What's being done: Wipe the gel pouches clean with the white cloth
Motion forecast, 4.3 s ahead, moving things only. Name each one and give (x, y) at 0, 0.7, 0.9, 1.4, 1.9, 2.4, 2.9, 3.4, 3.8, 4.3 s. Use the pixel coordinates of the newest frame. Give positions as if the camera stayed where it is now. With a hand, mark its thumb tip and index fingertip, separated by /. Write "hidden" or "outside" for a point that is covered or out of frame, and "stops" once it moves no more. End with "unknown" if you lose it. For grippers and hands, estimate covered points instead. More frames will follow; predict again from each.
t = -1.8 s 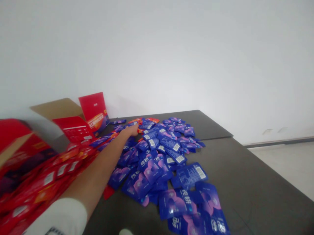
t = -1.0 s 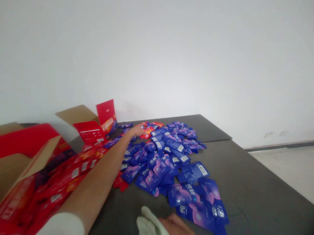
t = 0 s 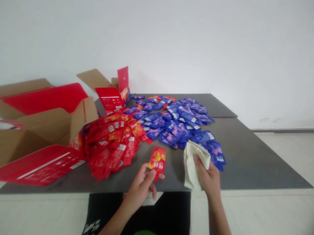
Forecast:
white cloth: (194, 166) (184, 160) (159, 171) (159, 160) (160, 162) (160, 162) (158, 164) (161, 153) (161, 153) (161, 161)
left hand: (156, 169)/(156, 169) (163, 195)/(166, 185) (159, 193)/(164, 186) (159, 192)/(165, 186) stops
right hand: (195, 157)/(195, 154) (186, 157)/(184, 151) (166, 168)/(157, 162) (166, 160)/(155, 151) (166, 161)/(156, 152) (166, 161)/(156, 152) (166, 159)/(156, 150) (167, 154)/(158, 147) (166, 154)/(158, 147) (165, 161)/(157, 153)

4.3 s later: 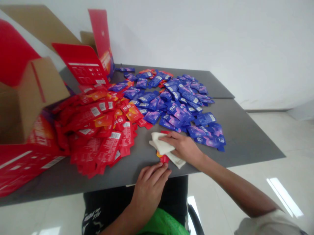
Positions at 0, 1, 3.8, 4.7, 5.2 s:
white cloth: (164, 147) (165, 160) (198, 149) hidden hidden
left hand: (167, 177)/(171, 172) (166, 178)/(170, 172) (169, 136)/(167, 140) (167, 90)/(164, 86) (167, 91)/(163, 89)
right hand: (169, 147)/(159, 139) (170, 157)/(160, 149) (200, 147)/(195, 140) unknown

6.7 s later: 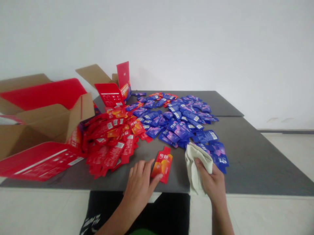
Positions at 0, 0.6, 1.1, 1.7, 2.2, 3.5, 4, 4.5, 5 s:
white cloth: (197, 167) (156, 178) (157, 176) (163, 151) (165, 152) (158, 172) (157, 175) stops
red and orange gel pouch: (162, 165) (163, 156) stops
left hand: (159, 174)/(154, 161) (158, 194)/(162, 192) (160, 192)/(162, 189) (160, 192)/(164, 185) (160, 193)/(164, 185) (159, 192)/(162, 191) (159, 192)/(162, 193) (159, 192)/(161, 194) (158, 191)/(160, 195)
right hand: (196, 161)/(196, 156) (164, 173)/(154, 167) (164, 171)/(154, 165) (170, 154)/(161, 146) (171, 153)/(163, 145) (165, 170)/(155, 163) (165, 172)/(155, 166) (165, 172)/(155, 166) (165, 175)/(155, 168)

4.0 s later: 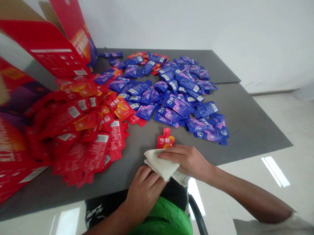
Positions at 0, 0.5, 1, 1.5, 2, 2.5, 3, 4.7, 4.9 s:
white cloth: (163, 165) (163, 165) (162, 166) (161, 167) (181, 140) (196, 146) (197, 146) (194, 145) (194, 148)
red and orange gel pouch: (166, 142) (166, 142) (166, 142) (166, 142) (166, 142) (167, 150) (154, 126) (98, 125) hidden
left hand: (166, 179)/(169, 178) (166, 180)/(168, 179) (166, 181)/(167, 181) (166, 179)/(167, 180) (172, 175)/(173, 164) (173, 141)/(163, 128) (156, 125)/(157, 125) (109, 130)/(112, 122) (148, 140)/(149, 137)
right hand: (171, 159)/(158, 156) (170, 158)/(158, 155) (171, 162)/(158, 157) (172, 162)/(159, 156) (186, 139)/(178, 127) (201, 145)/(195, 135) (203, 144)/(196, 136) (199, 142)/(193, 136) (200, 144)/(192, 137)

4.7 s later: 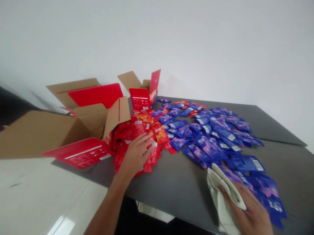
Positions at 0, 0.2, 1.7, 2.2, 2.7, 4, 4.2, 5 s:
white cloth: (223, 197) (221, 198) hidden hidden (222, 197) (222, 189) (201, 185) (176, 182)
red and orange gel pouch: hidden hidden hidden hidden (193, 110) (182, 169) stops
left hand: (153, 146)/(155, 142) (177, 163)/(178, 162) unknown

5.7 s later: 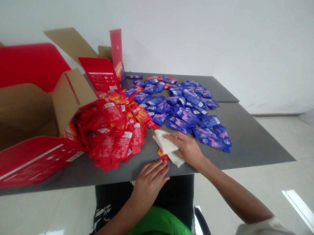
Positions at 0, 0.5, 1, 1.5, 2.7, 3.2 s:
white cloth: (167, 146) (162, 157) (161, 160) (161, 160) (166, 138) (166, 140)
right hand: (173, 145)/(163, 136) (170, 152)/(159, 145) (168, 155)/(157, 149) (167, 156)/(156, 150) (173, 138)/(164, 130) (172, 141)/(163, 135)

